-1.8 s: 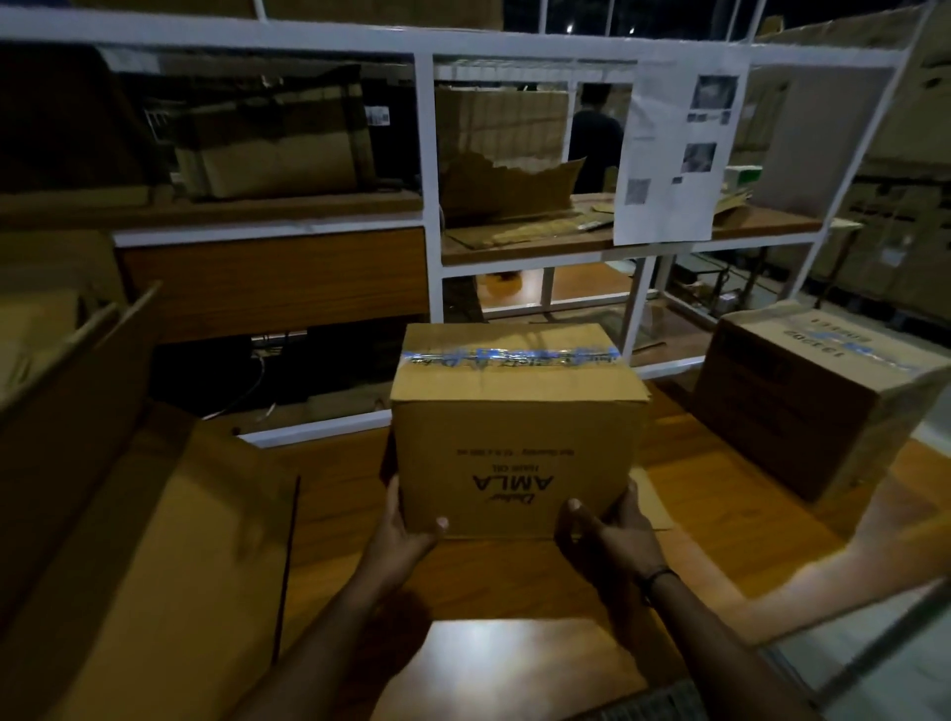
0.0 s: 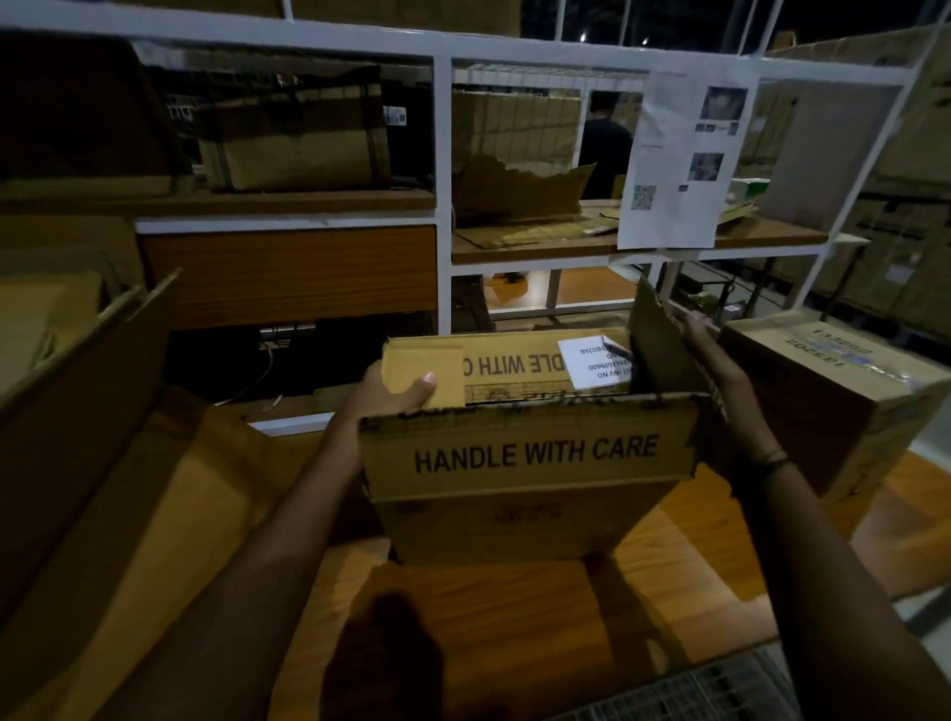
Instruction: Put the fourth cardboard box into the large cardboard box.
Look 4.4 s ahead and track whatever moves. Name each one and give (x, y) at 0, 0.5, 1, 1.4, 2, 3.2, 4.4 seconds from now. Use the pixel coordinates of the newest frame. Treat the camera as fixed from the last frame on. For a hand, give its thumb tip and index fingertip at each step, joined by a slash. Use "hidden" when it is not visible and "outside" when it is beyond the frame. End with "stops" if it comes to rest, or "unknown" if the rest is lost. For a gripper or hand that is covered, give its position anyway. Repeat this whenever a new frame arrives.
Dabur Amla cardboard box: hidden (522, 467) (516, 466) (514, 464) (513, 458) (508, 447) (486, 452)

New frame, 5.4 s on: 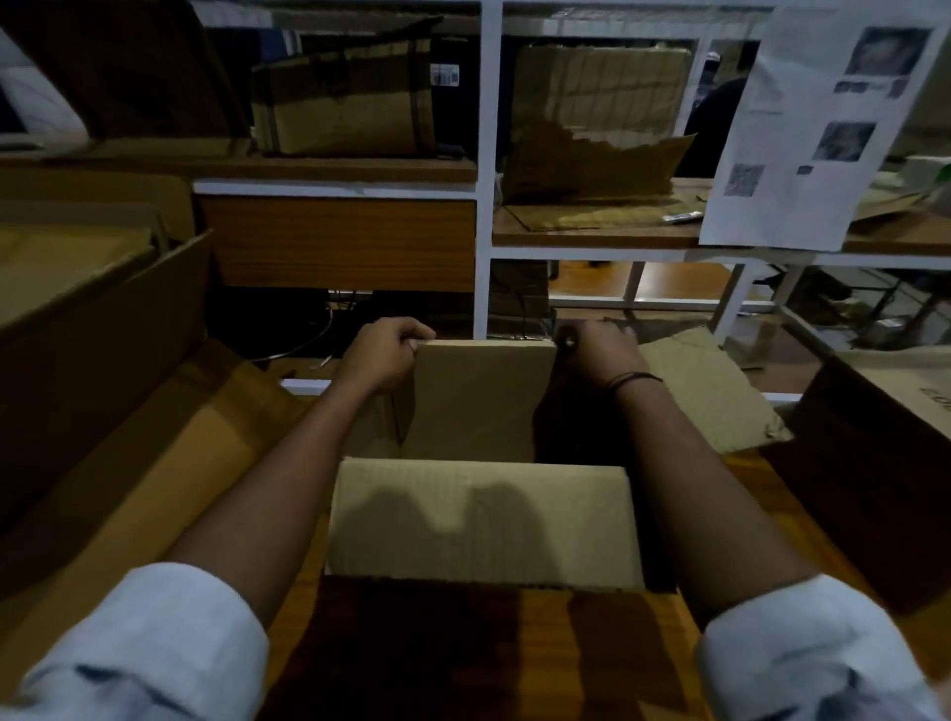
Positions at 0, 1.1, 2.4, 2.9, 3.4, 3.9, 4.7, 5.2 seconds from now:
Dabur Amla cardboard box: (490, 468) (479, 481) (503, 479) (501, 246) outside outside outside outside
left hand: (415, 335)/(434, 331) (298, 523)/(302, 516) (422, 557)/(394, 450) (392, 346)/(360, 154) (44, 65)/outside unknown
right hand: (564, 353)/(558, 340) (672, 570)/(707, 531) (555, 538)/(611, 434) (572, 320)/(647, 178) (361, 32)/outside outside outside outside

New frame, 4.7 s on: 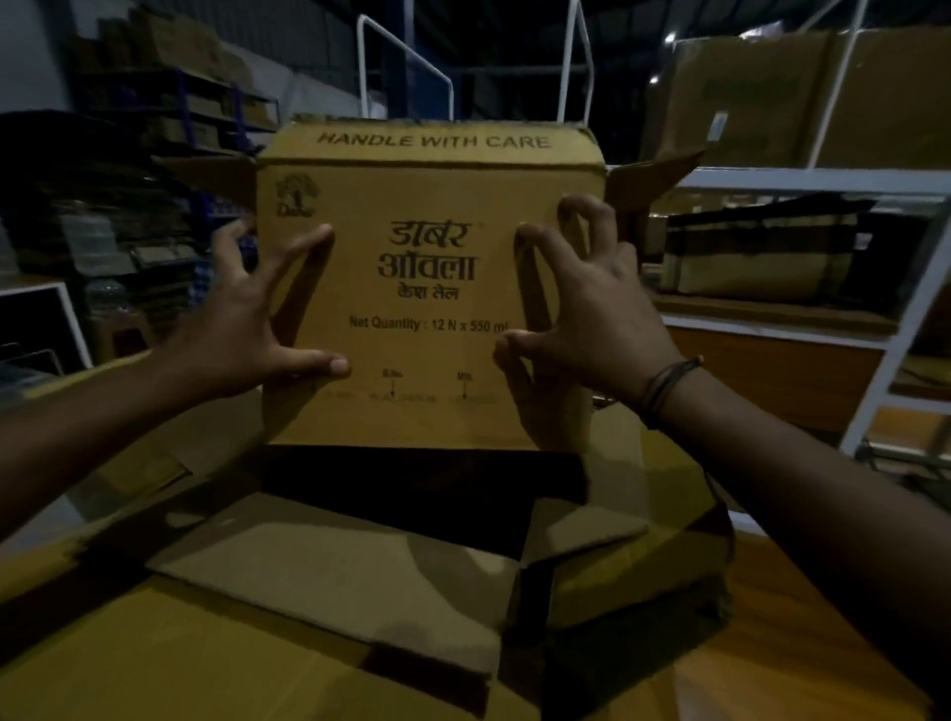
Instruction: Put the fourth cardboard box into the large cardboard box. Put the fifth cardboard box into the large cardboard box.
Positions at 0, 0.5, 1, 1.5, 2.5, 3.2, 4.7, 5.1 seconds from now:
Dabur Amla cardboard box: (428, 290) (352, 345) (360, 424) (359, 458) (341, 472) (378, 453) (445, 468) hidden
left hand: (338, 364)/(322, 227) (276, 407)/(284, 280) (284, 458)/(259, 335) (283, 473)/(272, 348) (277, 490)/(308, 404) (376, 393)/(388, 341) (567, 291)/(566, 211) outside
right hand: (504, 335)/(526, 223) (435, 412)/(451, 298) (448, 517)/(477, 385) (454, 513)/(505, 406) (365, 515)/(467, 471) (395, 414)/(434, 371) (674, 317)/(712, 205) outside

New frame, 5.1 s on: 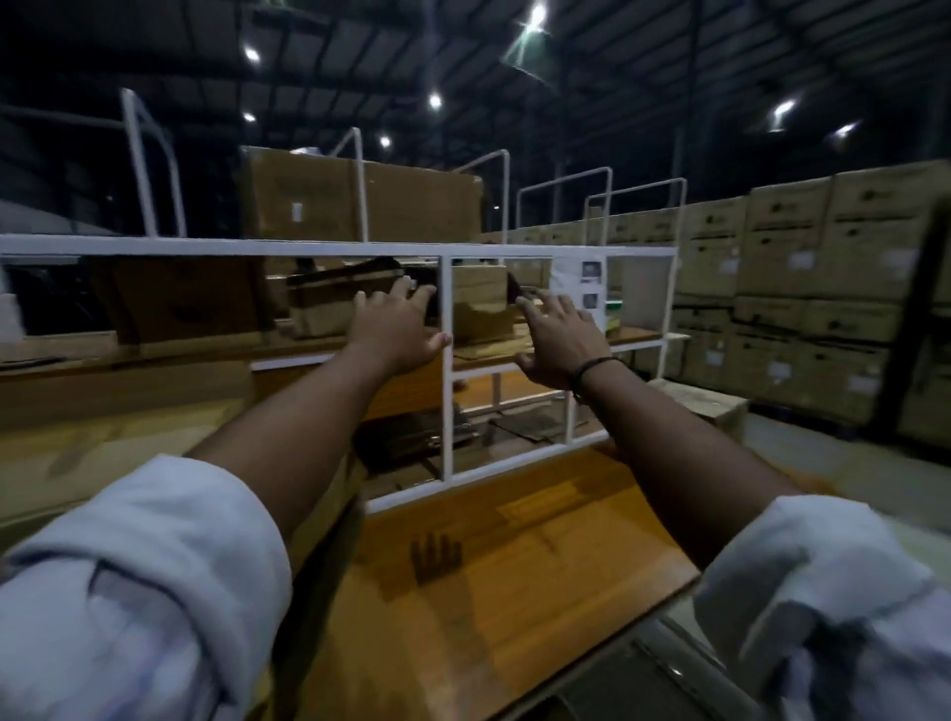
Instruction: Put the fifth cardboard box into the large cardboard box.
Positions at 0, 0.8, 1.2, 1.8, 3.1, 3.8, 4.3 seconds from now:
Aveeno Baby cardboard box: (698, 416) (698, 416) (698, 416) (679, 422) (613, 436) (596, 444) (579, 452)
left hand: (452, 335)/(431, 287) (675, 394)/(659, 340) (669, 391)/(657, 354) (659, 402)/(644, 382) (601, 443)/(577, 427) (587, 484)/(564, 446) (581, 513)/(552, 469)
right hand: (515, 356)/(521, 298) (717, 406)/(755, 350) (699, 399)/(722, 359) (692, 420)/(703, 407) (646, 427)/(641, 418) (638, 456)/(645, 420) (629, 494)/(635, 444)

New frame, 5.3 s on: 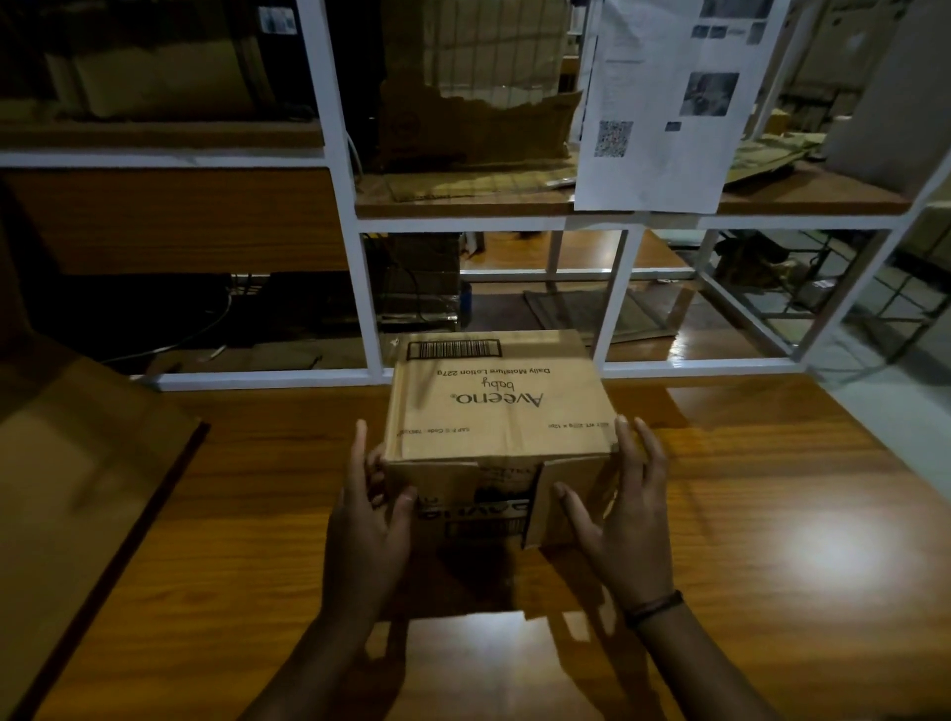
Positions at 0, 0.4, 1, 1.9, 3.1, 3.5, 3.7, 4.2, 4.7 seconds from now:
Aveeno Baby cardboard box: (498, 439) (514, 436) (508, 474) (506, 469) (517, 433) (515, 430) (515, 429) (511, 426) (507, 422)
left hand: (408, 491)/(356, 428) (422, 471)/(381, 404) (502, 437)/(494, 401) (504, 432)/(487, 403) (503, 476)/(504, 406) (501, 513)/(513, 429) (518, 497)/(521, 408) (442, 449)/(368, 390) (467, 433)/(422, 379)
right hand: (563, 491)/(623, 420) (576, 465)/(638, 396) (533, 460)/(565, 402) (640, 416)/(630, 460) (541, 473)/(530, 414) (535, 474)/(532, 428) (542, 465)/(541, 427) (538, 464)/(541, 426) (527, 485)/(523, 424)

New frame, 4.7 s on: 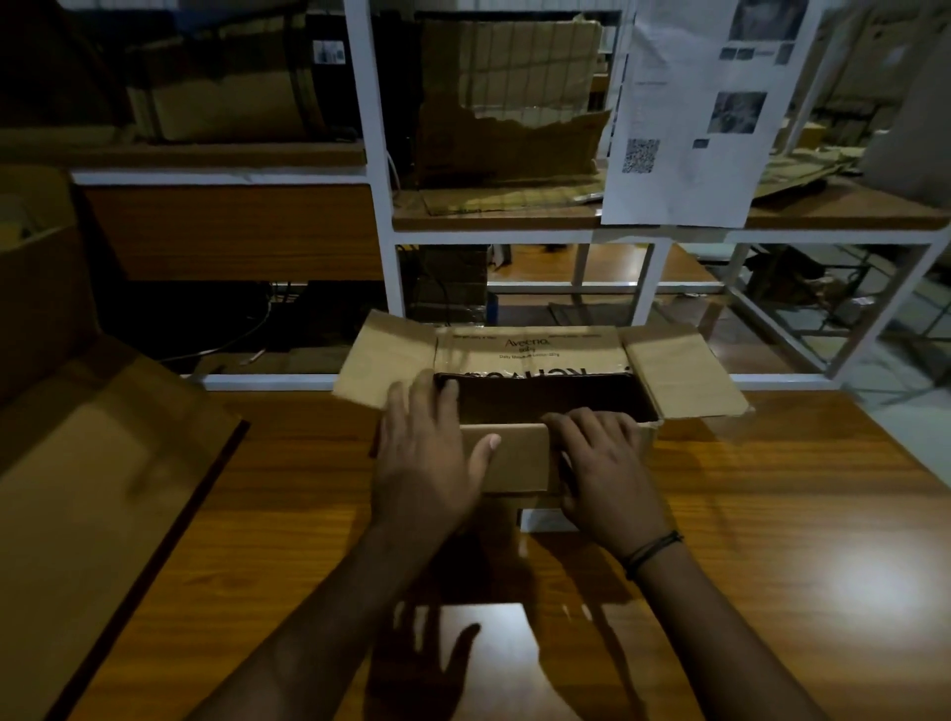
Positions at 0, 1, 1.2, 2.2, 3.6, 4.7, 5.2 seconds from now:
Aveeno Baby cardboard box: (532, 425) (542, 436) (532, 437) (532, 412) (549, 408) (484, 390) (214, 173)
left hand: (494, 433)/(452, 381) (475, 363)/(468, 328) (474, 356)/(462, 336) (432, 357)/(450, 342) (490, 492)/(476, 435) (435, 478)/(396, 354) (123, 321)/outside
right hand: (550, 487)/(548, 428) (578, 380)/(578, 331) (571, 372)/(574, 325) (622, 386)/(610, 394) (597, 479)/(636, 415) (526, 440)/(530, 356) (314, 251)/(318, 122)

